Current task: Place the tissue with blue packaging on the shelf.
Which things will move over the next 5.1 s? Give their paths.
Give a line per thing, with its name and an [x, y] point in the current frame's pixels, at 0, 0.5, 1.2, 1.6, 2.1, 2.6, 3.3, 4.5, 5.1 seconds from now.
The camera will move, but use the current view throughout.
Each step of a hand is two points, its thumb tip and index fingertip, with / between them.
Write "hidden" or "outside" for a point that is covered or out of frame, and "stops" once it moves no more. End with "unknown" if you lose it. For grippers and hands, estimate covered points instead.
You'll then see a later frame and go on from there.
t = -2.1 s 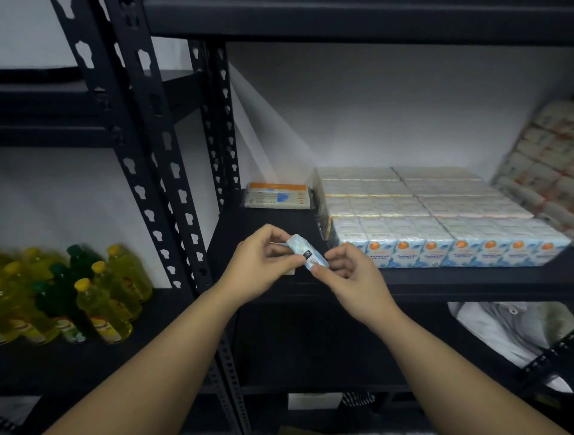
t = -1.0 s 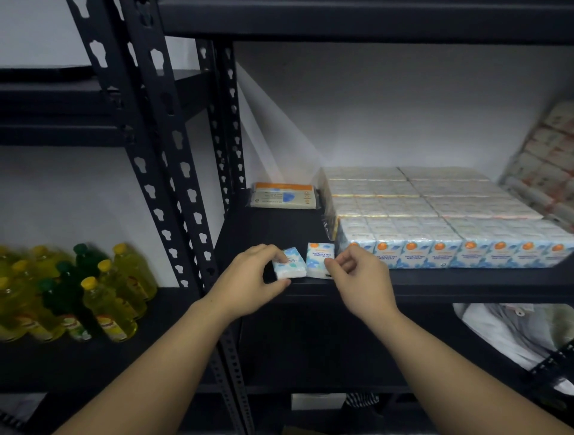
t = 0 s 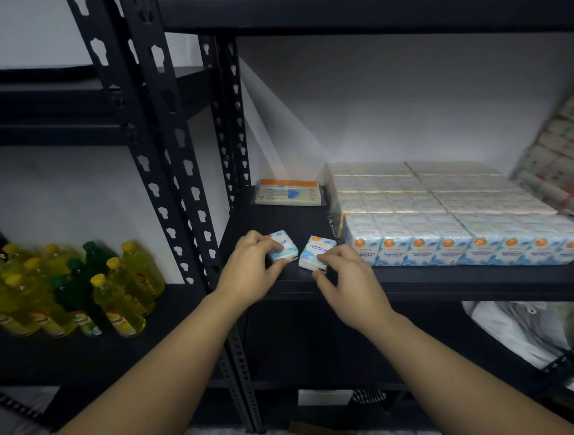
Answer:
small blue and white tissue pack: [317, 253] [305, 243] [298, 218] stops
small blue and white tissue pack: [282, 247] [280, 243] [276, 218] stops
left hand: [286, 259]/[279, 245] [279, 252]/[276, 238] [277, 225]/[275, 215] [278, 226]/[275, 213] [296, 290]/[287, 270] [411, 385]/[390, 343] outside outside outside
right hand: [317, 271]/[319, 253] [306, 253]/[306, 241] [305, 230]/[301, 216] [304, 230]/[300, 212] [311, 288]/[315, 266] [443, 385]/[439, 357] outside outside outside

